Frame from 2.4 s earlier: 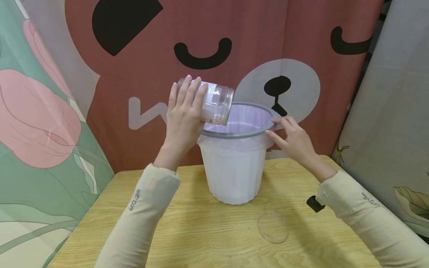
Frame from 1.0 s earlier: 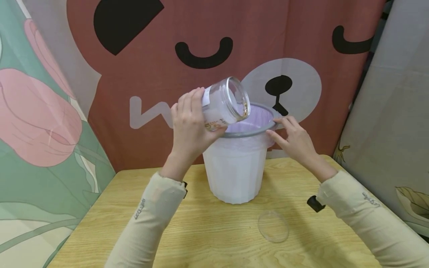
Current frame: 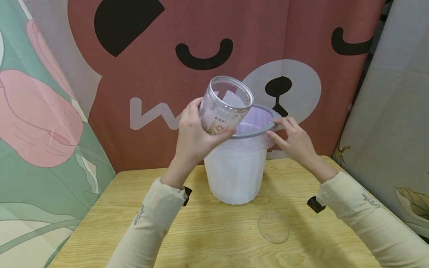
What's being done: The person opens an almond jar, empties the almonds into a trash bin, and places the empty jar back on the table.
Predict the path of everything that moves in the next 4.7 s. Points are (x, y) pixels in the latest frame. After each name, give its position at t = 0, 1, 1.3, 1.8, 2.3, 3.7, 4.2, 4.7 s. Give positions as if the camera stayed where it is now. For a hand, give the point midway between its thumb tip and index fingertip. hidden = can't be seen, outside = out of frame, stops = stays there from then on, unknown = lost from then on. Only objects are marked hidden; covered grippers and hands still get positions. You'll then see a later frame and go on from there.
clear plastic almond jar: (223, 109) (218, 116) (219, 118) (222, 119) (223, 120) (223, 122) (221, 123) (223, 126)

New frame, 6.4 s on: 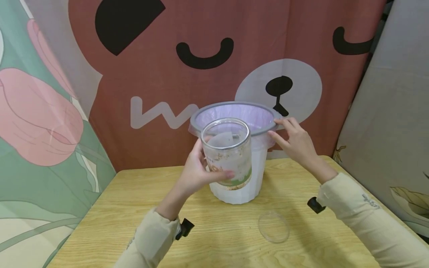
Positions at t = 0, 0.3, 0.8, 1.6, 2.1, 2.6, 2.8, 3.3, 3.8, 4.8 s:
clear plastic almond jar: (228, 154) (232, 163) (234, 172) (234, 182) (237, 189) (238, 194) (238, 196) (241, 204) (240, 207) (239, 212)
left hand: (228, 155) (232, 163) (235, 168) (234, 181) (237, 189) (239, 195) (239, 197) (242, 204) (242, 208) (242, 211)

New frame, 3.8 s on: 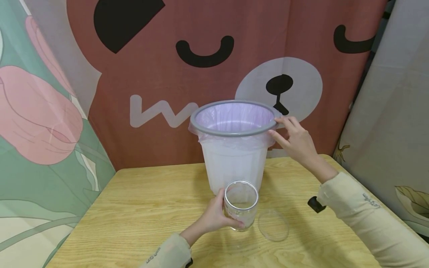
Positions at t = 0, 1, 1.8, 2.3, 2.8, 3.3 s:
clear plastic almond jar: (240, 206) (239, 211) (241, 213) (242, 213) (239, 214) (238, 215)

